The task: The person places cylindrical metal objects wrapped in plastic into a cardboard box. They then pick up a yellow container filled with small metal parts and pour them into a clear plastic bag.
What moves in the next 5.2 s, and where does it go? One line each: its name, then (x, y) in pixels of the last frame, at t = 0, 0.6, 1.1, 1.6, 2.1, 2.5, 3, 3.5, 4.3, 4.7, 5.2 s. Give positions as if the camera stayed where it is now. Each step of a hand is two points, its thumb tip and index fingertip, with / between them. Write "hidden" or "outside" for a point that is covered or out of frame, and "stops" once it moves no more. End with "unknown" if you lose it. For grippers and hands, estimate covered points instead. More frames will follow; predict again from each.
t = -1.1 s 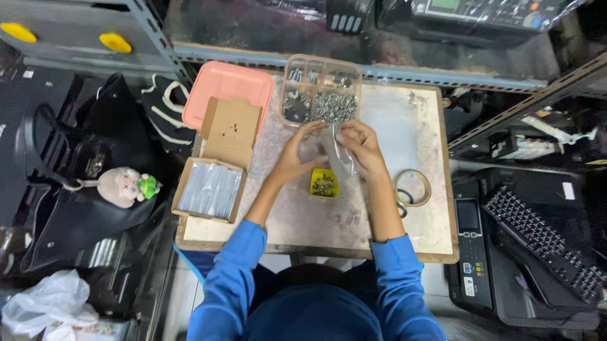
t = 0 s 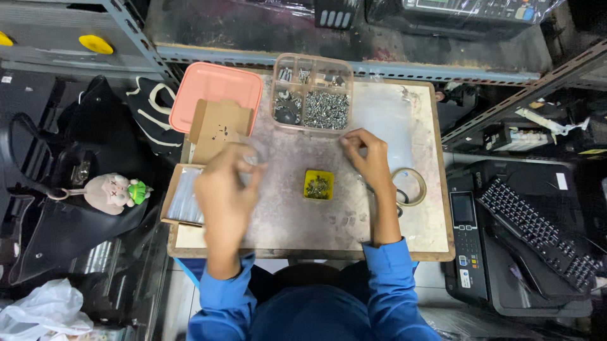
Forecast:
small yellow container of metal parts: (318, 185) (334, 176) (354, 165) (359, 167) (360, 180) (373, 181) (373, 196) (374, 198) (361, 201) (359, 205) (357, 210)
clear plastic bag: (280, 156) (274, 178) (291, 189) (296, 193) (280, 194) (289, 195) (290, 199) stops
left hand: (263, 168)/(255, 157) (323, 167)/(310, 158) (327, 180)/(327, 164) (332, 186)/(329, 168) (296, 179)/(289, 169) (339, 198)/(334, 190) (341, 204)/(344, 193) (342, 208)/(340, 188) (343, 204)/(341, 190) (343, 201)/(340, 190) (342, 207)/(342, 193)
right hand: (341, 141)/(342, 138) (340, 199)/(344, 163) (352, 182)/(369, 151) (355, 187)/(376, 154) (355, 197)/(375, 169) (365, 197)/(393, 174) (368, 212)/(390, 187) (370, 215)/(391, 189) (362, 220)/(375, 188) (360, 224)/(370, 192) (365, 229)/(365, 194)

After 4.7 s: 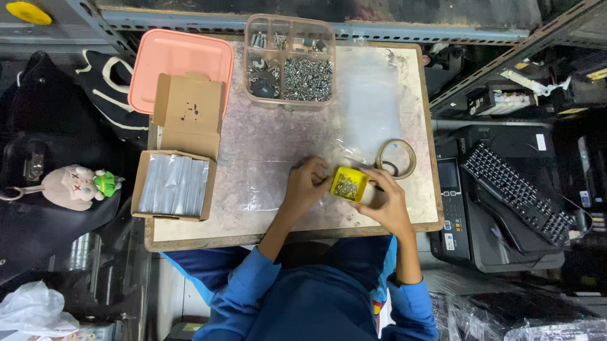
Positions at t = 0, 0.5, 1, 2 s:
small yellow container of metal parts: (348, 185) (347, 191) (343, 189) (337, 174)
left hand: (331, 180)/(327, 168) (330, 186)/(329, 171) (334, 220)/(329, 168) (347, 190)/(326, 141)
right hand: (350, 204)/(360, 170) (355, 209)/(354, 173) (354, 206)/(349, 168) (349, 188)/(331, 159)

